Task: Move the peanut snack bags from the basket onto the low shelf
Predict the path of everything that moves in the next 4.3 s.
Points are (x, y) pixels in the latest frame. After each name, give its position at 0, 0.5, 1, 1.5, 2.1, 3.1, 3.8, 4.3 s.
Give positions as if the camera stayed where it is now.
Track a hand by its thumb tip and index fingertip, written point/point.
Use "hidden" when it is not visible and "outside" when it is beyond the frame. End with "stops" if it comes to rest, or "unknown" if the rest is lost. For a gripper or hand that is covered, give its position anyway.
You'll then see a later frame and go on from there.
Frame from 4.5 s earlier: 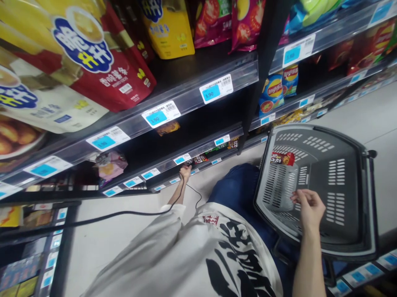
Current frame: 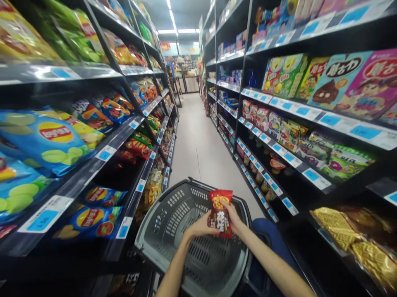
red peanut snack bag: (221, 214) (222, 210) (221, 210) (221, 209) (220, 210) (220, 210) (222, 208) (220, 202)
left hand: (219, 235)/(219, 212) (217, 232)/(216, 209) (216, 231)/(215, 207) (215, 231)/(214, 207) (215, 232)/(214, 208) (215, 233)/(214, 208) (214, 228)/(210, 201) (216, 217)/(215, 203)
right hand: (221, 201)/(220, 200) (226, 196)/(220, 200) (227, 195)/(221, 199) (227, 195)/(220, 199) (226, 195)/(219, 199) (226, 195)/(219, 199) (228, 195)/(222, 197) (223, 198)/(219, 197)

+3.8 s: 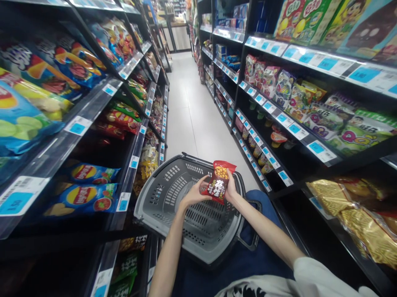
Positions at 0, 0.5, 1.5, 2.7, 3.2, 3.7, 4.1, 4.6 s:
left hand: (212, 198)/(207, 175) (213, 189)/(213, 177) (214, 205)/(216, 201) (214, 205)/(216, 199) (214, 204)/(216, 197) (213, 193)/(220, 189) (219, 197)/(215, 179) (213, 196)/(212, 185)
right hand: (226, 170)/(220, 171) (221, 172)/(217, 171) (218, 173)/(218, 172) (217, 174)/(218, 172) (217, 173)/(218, 172) (217, 173)/(215, 173) (216, 176)/(222, 167) (233, 169)/(216, 170)

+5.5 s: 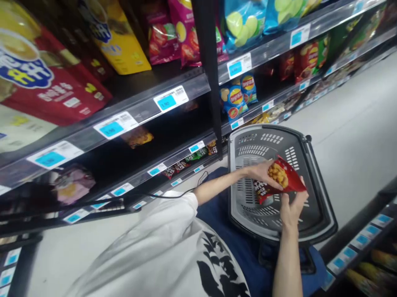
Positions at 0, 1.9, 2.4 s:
red peanut snack bag: (277, 179) (165, 174) hidden
left hand: (276, 190)/(281, 175) (172, 172)/(155, 173) (240, 193)/(234, 171)
right hand: (284, 193)/(299, 179) (274, 186)/(280, 179) (317, 219)/(336, 216)

